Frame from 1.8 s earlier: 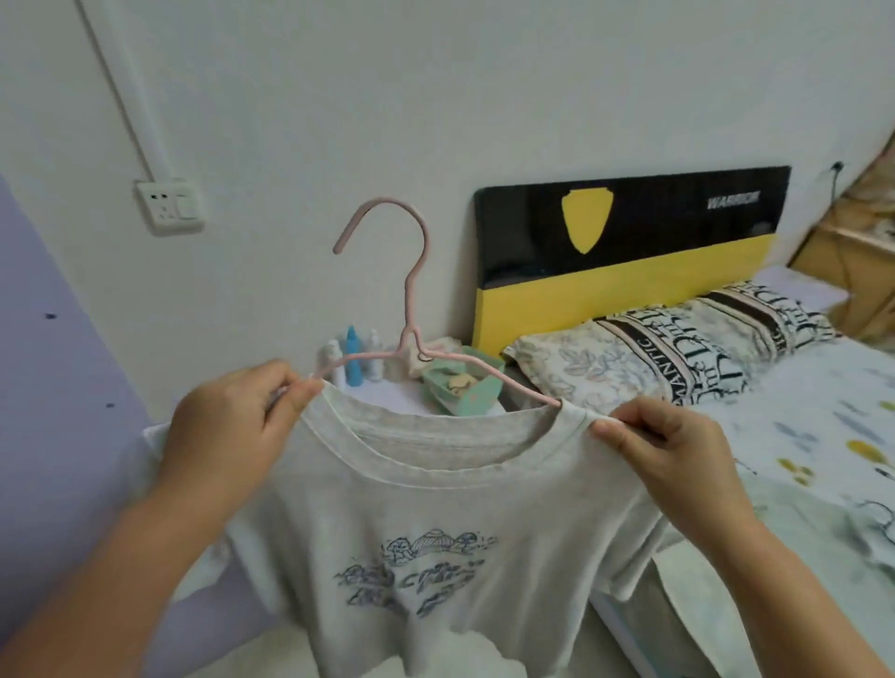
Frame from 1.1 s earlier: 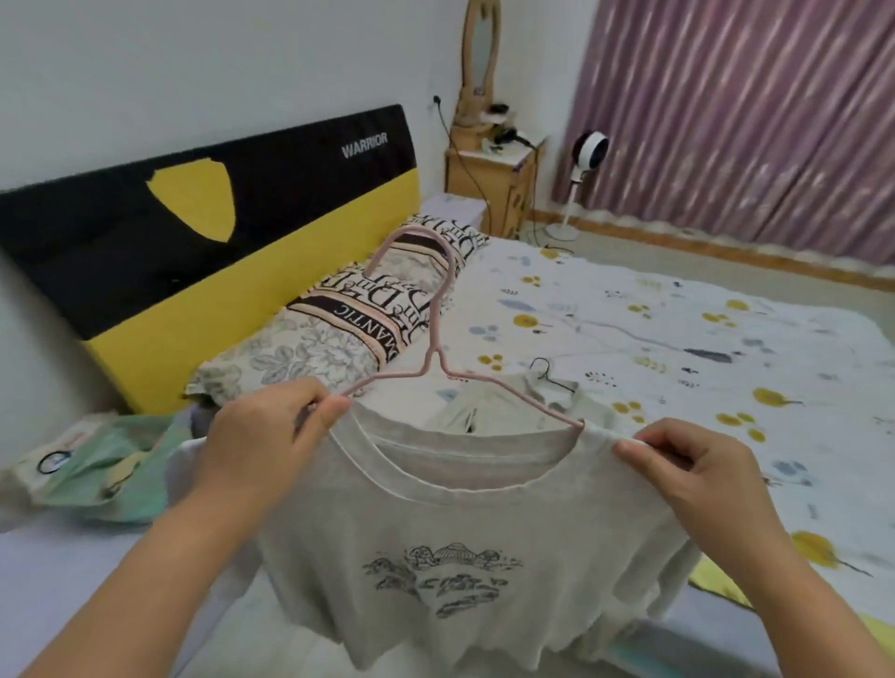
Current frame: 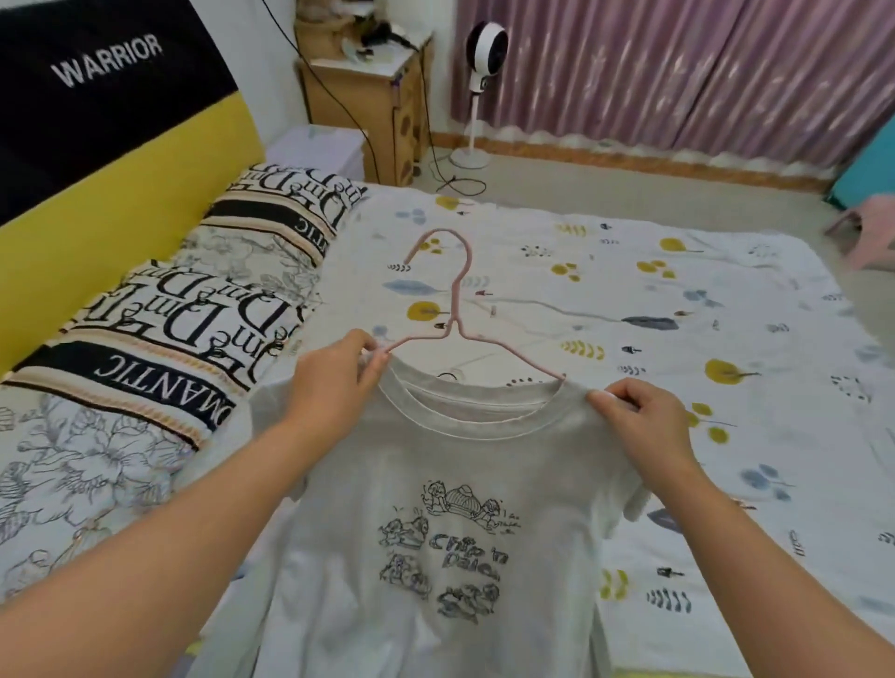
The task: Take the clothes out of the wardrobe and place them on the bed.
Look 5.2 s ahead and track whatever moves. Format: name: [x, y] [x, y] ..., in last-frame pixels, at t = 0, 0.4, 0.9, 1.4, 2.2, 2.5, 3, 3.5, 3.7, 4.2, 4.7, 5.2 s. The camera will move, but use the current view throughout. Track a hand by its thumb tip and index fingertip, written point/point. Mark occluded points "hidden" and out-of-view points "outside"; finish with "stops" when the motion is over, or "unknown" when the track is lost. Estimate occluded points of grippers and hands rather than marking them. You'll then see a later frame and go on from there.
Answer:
white cartoon T-shirt on pink hanger: [447, 562] [454, 526] [451, 539] [444, 545] stops
left hand: [381, 345]/[371, 339] [403, 442]/[393, 408] [426, 454]/[408, 425] [418, 461]/[410, 438] [275, 593]/[287, 565] outside/[154, 644] outside unknown
right hand: [590, 391]/[598, 411] [523, 393]/[532, 403] [473, 434]/[495, 413] [476, 458]/[482, 435] [417, 603]/[416, 566] [405, 638]/[401, 584] outside unknown

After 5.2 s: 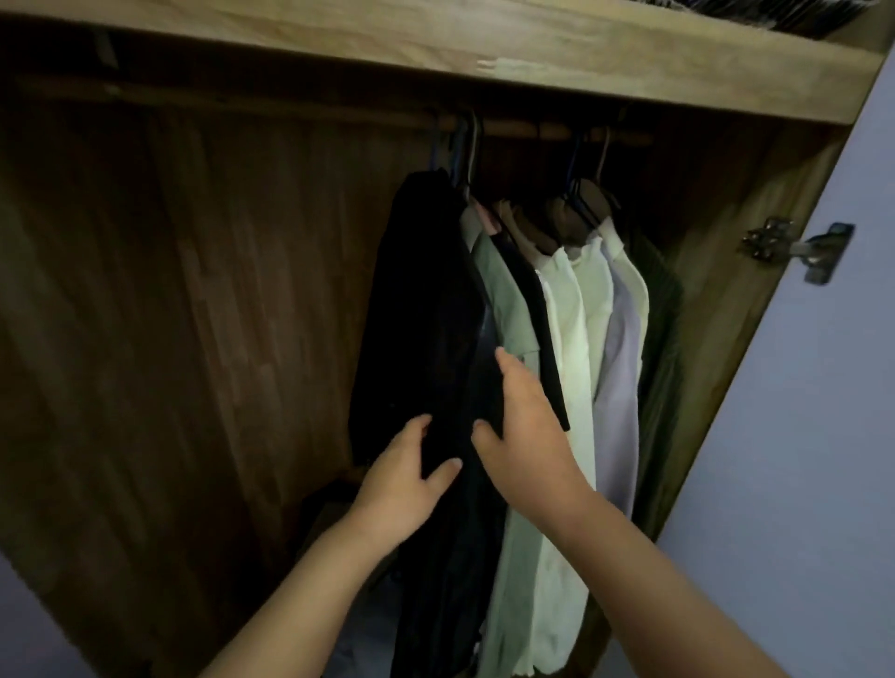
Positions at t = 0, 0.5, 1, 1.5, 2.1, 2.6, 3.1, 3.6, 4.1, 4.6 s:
black leather jacket on blue hanger: [441, 412] [424, 413] [417, 388] [454, 438] outside outside hidden hidden hidden hidden
left hand: [460, 454]/[429, 403] [406, 404]/[419, 346] [385, 364]/[366, 286] [395, 339]/[416, 324] [569, 409]/[569, 399] outside unknown
right hand: [476, 413]/[494, 337] [412, 279]/[405, 277] [412, 248]/[408, 191] [504, 334]/[460, 253] outside unknown

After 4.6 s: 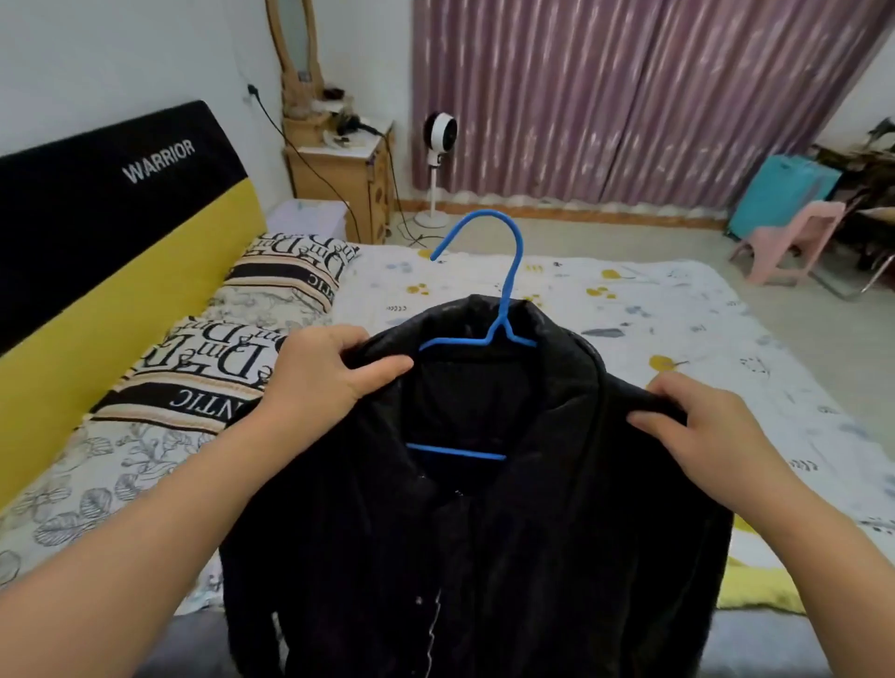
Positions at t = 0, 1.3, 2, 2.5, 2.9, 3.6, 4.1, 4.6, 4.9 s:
black leather jacket on blue hanger: [461, 573] [467, 498] [458, 525] [458, 525] [458, 525] [458, 525] [458, 525] hidden hidden
left hand: [413, 360]/[361, 376] [453, 438]/[432, 414] [428, 423]/[422, 425] [398, 444]/[394, 443] [322, 485]/[322, 469] outside unknown
right hand: [625, 412]/[644, 421] [487, 402]/[497, 386] [489, 423]/[488, 418] [483, 438]/[480, 434] [509, 480]/[503, 467] [472, 571]/[440, 546] outside unknown

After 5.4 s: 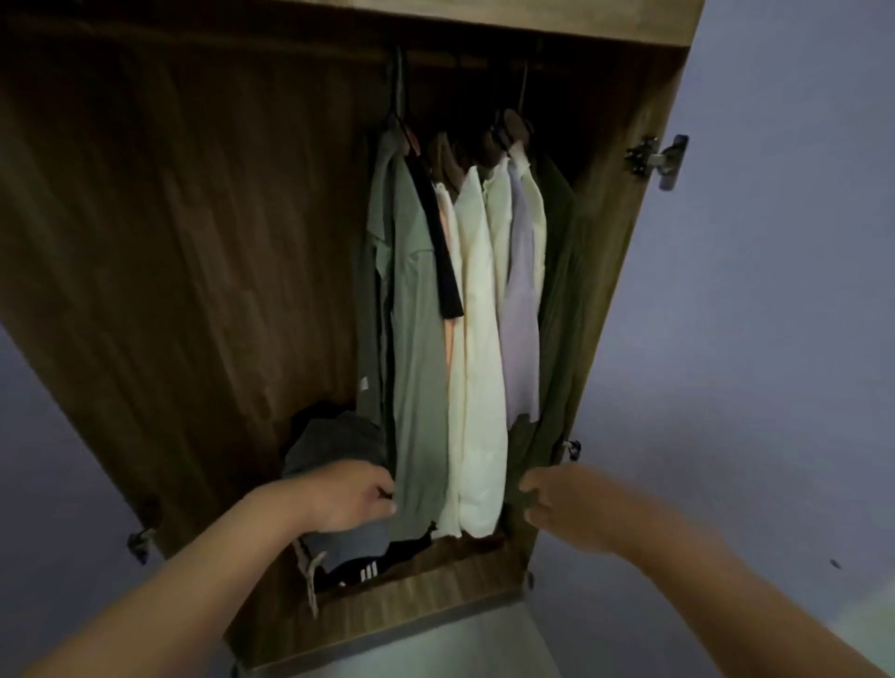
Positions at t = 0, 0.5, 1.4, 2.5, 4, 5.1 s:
sage green shirt on blue hanger: [414, 343] [414, 343] [348, 315] [487, 470] hidden hidden
left hand: [401, 496]/[400, 483] [405, 289]/[394, 268] [314, 231]/[320, 235] [444, 256]/[426, 271] unknown
right hand: [520, 500]/[512, 479] [412, 281]/[416, 234] [339, 178]/[326, 135] [605, 396]/[547, 338] unknown

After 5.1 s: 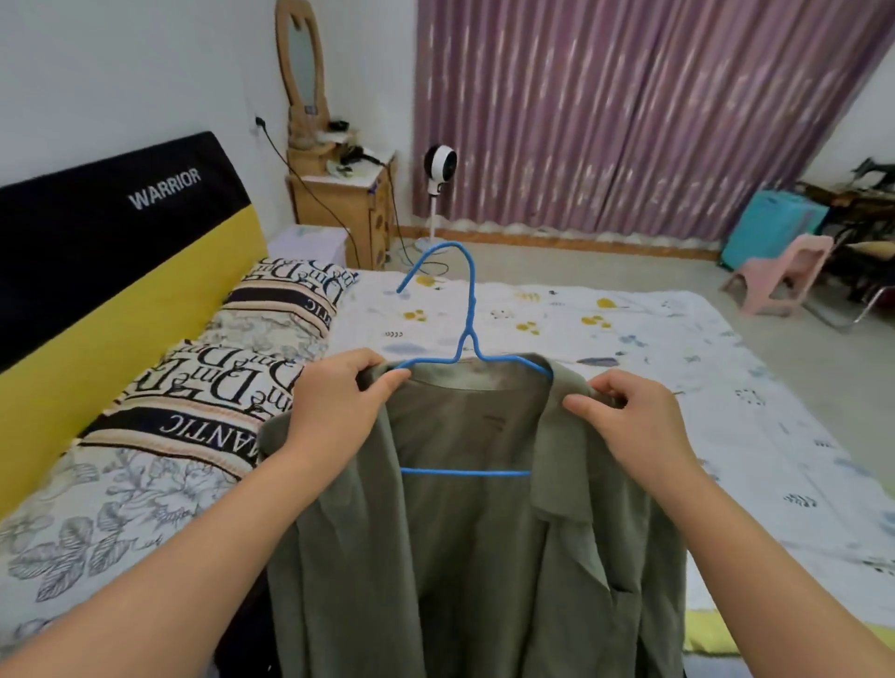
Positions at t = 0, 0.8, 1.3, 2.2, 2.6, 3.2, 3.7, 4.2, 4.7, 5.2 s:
sage green shirt on blue hanger: [468, 580] [460, 499] [458, 532] [459, 552] stops
left hand: [400, 367]/[387, 375] [429, 424]/[415, 392] [437, 452]/[422, 430] [445, 425]/[445, 429] [415, 447]/[413, 443] [275, 553]/[271, 521] outside unknown
right hand: [561, 394]/[579, 407] [501, 368]/[511, 372] [499, 413]/[504, 403] [487, 412]/[482, 410] [477, 445]/[472, 436] [462, 501]/[451, 479] [433, 611]/[400, 579] outside unknown

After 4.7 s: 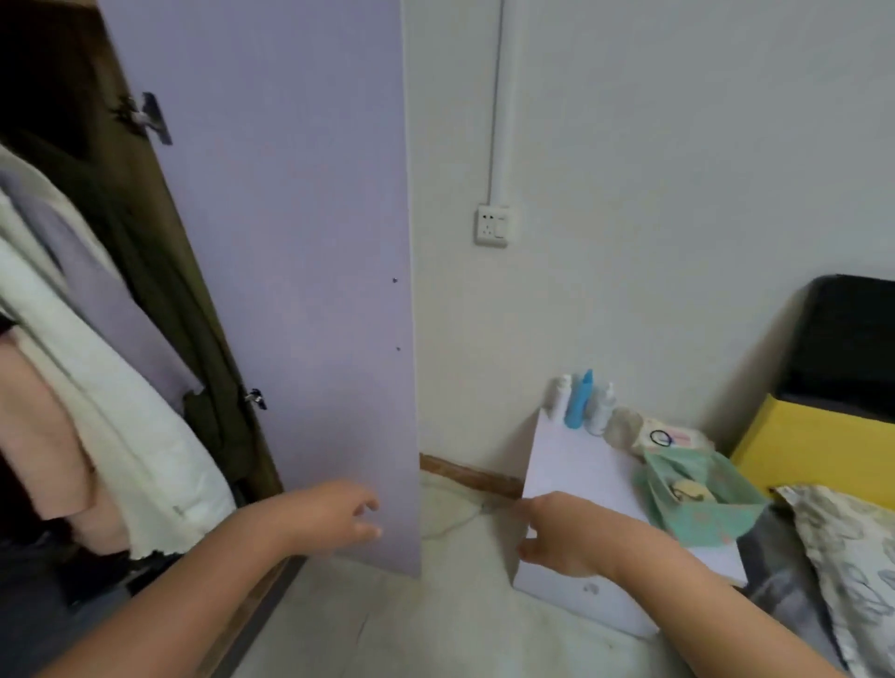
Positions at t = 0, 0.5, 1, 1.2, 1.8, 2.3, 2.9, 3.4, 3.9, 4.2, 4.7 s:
black short-sleeved top on black hanger: hidden outside outside outside outside outside [38, 400] [239, 424] [440, 443] [559, 489] outside
left hand: [385, 526]/[380, 498] [207, 494]/[197, 486] outside outside outside outside outside [77, 258]/[69, 289] [394, 288]/[382, 303] [554, 324]/[538, 330] outside
right hand: [509, 537]/[500, 505] [313, 434]/[297, 420] [32, 374]/[8, 355] outside outside outside [11, 243]/outside [293, 297]/[300, 300] [575, 333]/[600, 364] [779, 444]/[795, 490] outside

